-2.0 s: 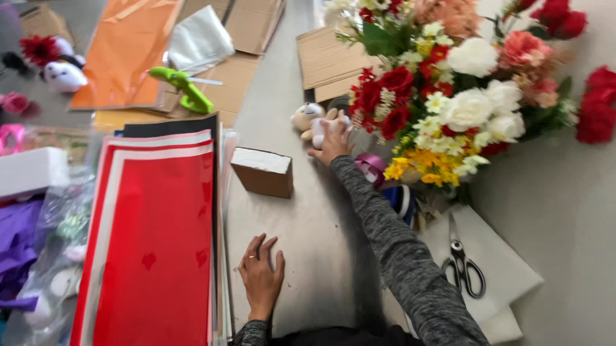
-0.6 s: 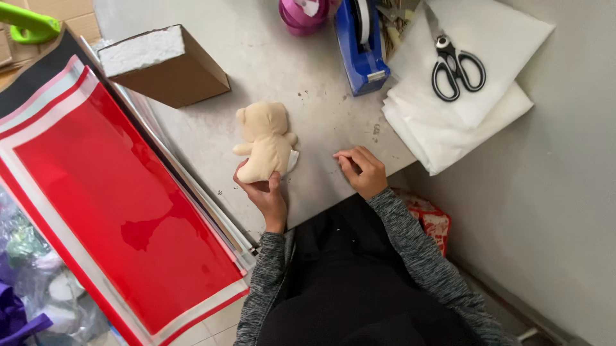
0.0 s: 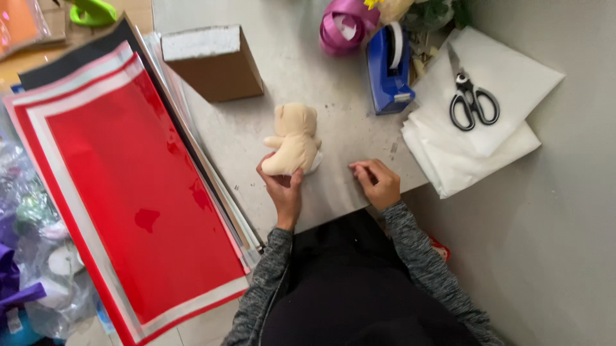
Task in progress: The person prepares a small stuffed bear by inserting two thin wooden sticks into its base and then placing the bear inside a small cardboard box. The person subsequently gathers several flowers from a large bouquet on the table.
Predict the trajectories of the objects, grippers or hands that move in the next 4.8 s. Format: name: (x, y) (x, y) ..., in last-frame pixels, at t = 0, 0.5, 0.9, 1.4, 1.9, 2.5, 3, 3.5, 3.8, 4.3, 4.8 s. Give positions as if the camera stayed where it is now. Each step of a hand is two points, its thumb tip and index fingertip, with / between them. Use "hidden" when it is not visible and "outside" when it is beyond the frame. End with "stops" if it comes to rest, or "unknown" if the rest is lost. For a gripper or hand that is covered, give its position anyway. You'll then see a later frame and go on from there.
small cream stuffed bear: (293, 139) (290, 138) (283, 135) (283, 136) (287, 136) (289, 135) (284, 135) (284, 135) (284, 134) (284, 135) (278, 137)
black-handled scissors: (467, 91) (467, 91) (462, 86) (366, 151) (347, 148) stops
stack of white wrapping sheets: (478, 108) (478, 108) (478, 108) (478, 108) (477, 100) (483, 113) (495, 107) (477, 112) stops
long wooden skewer: hidden hidden hidden hidden hidden hidden hidden hidden hidden (431, 82) (380, 99)
thin wooden stick: hidden hidden hidden hidden hidden hidden hidden hidden hidden (434, 87) (380, 104)
left hand: (303, 170)/(271, 159) (299, 170)/(268, 159) (292, 169)/(267, 157) (293, 167)/(265, 158) (295, 167)/(266, 159) (295, 165)/(266, 157) (293, 167)/(264, 158) (291, 168)/(262, 160) (292, 167)/(263, 159) (292, 167)/(263, 158) (277, 168)/(249, 160)
right hand: (355, 169)/(353, 170) (425, 123)/(421, 128) (455, 108)/(480, 100) (375, 174)/(384, 159) (407, 124)/(438, 97) (470, 140)/(468, 122) (425, 96)/(432, 95) (420, 95)/(423, 94) (412, 85)/(421, 83) (432, 90)/(431, 90) (383, 136)/(385, 135)

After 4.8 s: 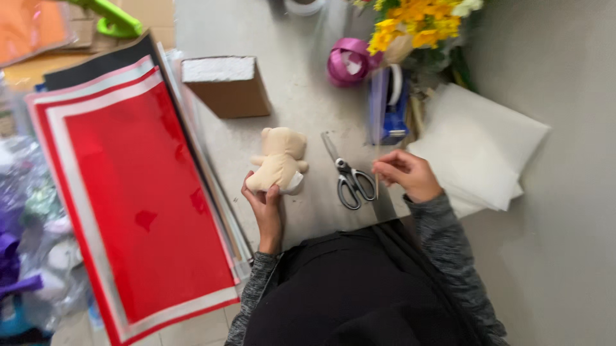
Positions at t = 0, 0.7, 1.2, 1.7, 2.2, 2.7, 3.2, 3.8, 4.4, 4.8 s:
small cream stuffed bear: (279, 161) (255, 170) (255, 170) (255, 170) (253, 172) (259, 170) (281, 191) (265, 189) (263, 178) (280, 171)
long wooden skewer: (376, 135) (340, 119) (331, 145) stops
thin wooden stick: (376, 139) (342, 124) (342, 138) (294, 203) (320, 169) (321, 183) (319, 168) (310, 143) (331, 139) (326, 146)
left hand: (276, 189)/(251, 178) (252, 207)/(229, 198) (310, 200)/(311, 196) (283, 215)/(279, 214) (245, 206)/(227, 197) (274, 191)/(219, 191) (286, 218)/(239, 197) (257, 221)/(205, 191) (255, 204)/(208, 173) (267, 201)/(205, 165)
right hand: (377, 169)/(379, 167) (354, 160)/(361, 159) (316, 181)/(323, 173) (307, 205)/(306, 200) (318, 176)/(309, 175) (319, 192)/(308, 187) (326, 174)/(320, 172) (319, 155)/(309, 143) (336, 145)/(325, 134) (308, 184)/(312, 149)

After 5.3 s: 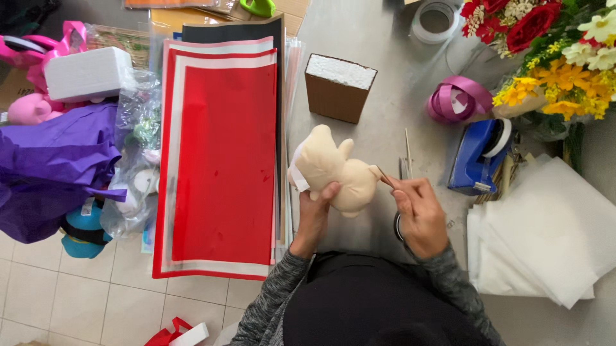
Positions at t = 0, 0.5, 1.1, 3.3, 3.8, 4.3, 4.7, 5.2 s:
small cream stuffed bear: (333, 173) (323, 173) (304, 177) (279, 168) (316, 174) (313, 178) (316, 184) (321, 159)
long wooden skewer: (410, 171) (410, 171) (411, 176) hidden (417, 219) (417, 223) (414, 227) (387, 211)
thin wooden stick: (393, 185) (425, 176) stops
left hand: (342, 182)/(330, 171) (340, 190)/(311, 170) (319, 188)/(294, 173) (293, 182)/(271, 162) (336, 198)/(302, 169) (338, 208)/(308, 179) (344, 210)/(306, 187) (318, 189)/(333, 164)
right hand: (400, 194)/(389, 180) (435, 182)/(426, 166) (412, 162)/(409, 160) unknown

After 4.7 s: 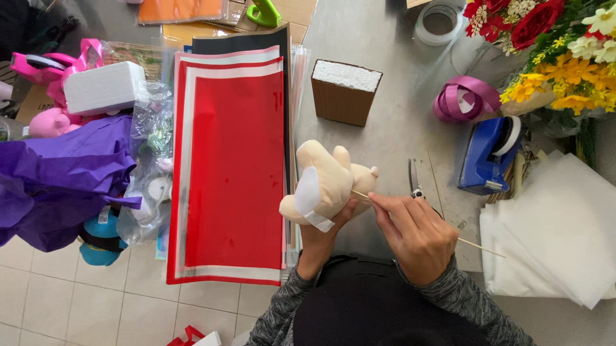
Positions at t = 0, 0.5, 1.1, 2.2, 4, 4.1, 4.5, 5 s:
small cream stuffed bear: (327, 185) (333, 161) (342, 155) (352, 160) (344, 174) (342, 168) (356, 167) (357, 183)
long wooden skewer: (428, 224) (400, 209) (401, 205) (404, 215) (387, 212) (389, 204) (415, 220) (400, 217)
left hand: (356, 211)/(318, 189) (330, 189)/(344, 165) (370, 185)/(358, 168) (381, 211)/(354, 166) (350, 200)/(360, 204) (371, 209)/(358, 188) (374, 214)/(326, 151) (342, 185)/(333, 177)
right hand: (376, 203)/(375, 200) (375, 190)/(371, 185) (377, 193)/(383, 189) (379, 199)/(380, 195) (366, 197)/(367, 199) (369, 191)/(370, 193) (375, 196)/(381, 195) (376, 205)/(380, 203)

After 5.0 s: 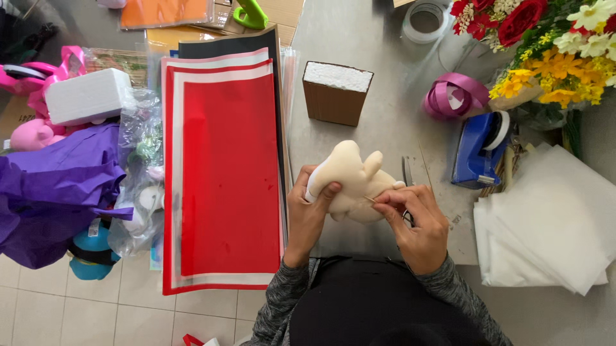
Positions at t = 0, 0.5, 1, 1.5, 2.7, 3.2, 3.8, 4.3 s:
small cream stuffed bear: (354, 183) (365, 187) (351, 178) (367, 179) (371, 184) (377, 187) (368, 175) (352, 186)
long wooden skewer: (399, 215) (406, 220) (395, 210) (406, 214) (406, 219) (405, 219) (396, 209) (382, 200)
left hand: (340, 186)/(330, 178) (353, 196)/(345, 186) (333, 187)/(324, 164) (338, 192)/(336, 179) (347, 200)/(345, 195) (355, 205)/(349, 205) (341, 180)/(340, 186) (316, 191)/(315, 171)
right hand: (375, 204)/(380, 203) (376, 206)/(384, 206) (380, 206)/(385, 203) (385, 203)/(390, 204) (388, 209)/(392, 211) (388, 211)/(393, 211) (375, 197)/(381, 194) (386, 205)/(389, 203)

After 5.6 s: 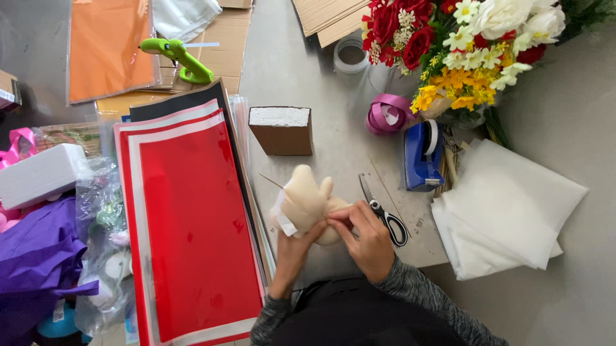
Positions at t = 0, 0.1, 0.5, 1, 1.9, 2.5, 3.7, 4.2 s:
small cream stuffed bear: (310, 205) (301, 200) (297, 199) (307, 198) (303, 196) (296, 211) (301, 196) (300, 198)
long wooden skewer: (313, 207) (306, 205) (296, 201) (285, 187) (264, 177) (253, 191) (272, 177) (268, 182)
left hand: (324, 228)/(311, 207) (313, 222)/(301, 201) (311, 214)/(295, 197) (324, 216)/(309, 195) (315, 214)/(306, 198) (298, 219)/(291, 204) (293, 207)/(261, 196) (303, 203)/(271, 187)
right hand: (331, 225)/(332, 223) (327, 226)/(328, 219) (335, 222)/(336, 219) (324, 216)/(325, 210) (321, 213)/(325, 208) (316, 222)/(321, 219) (365, 186)/(367, 184) (331, 209)/(330, 206)

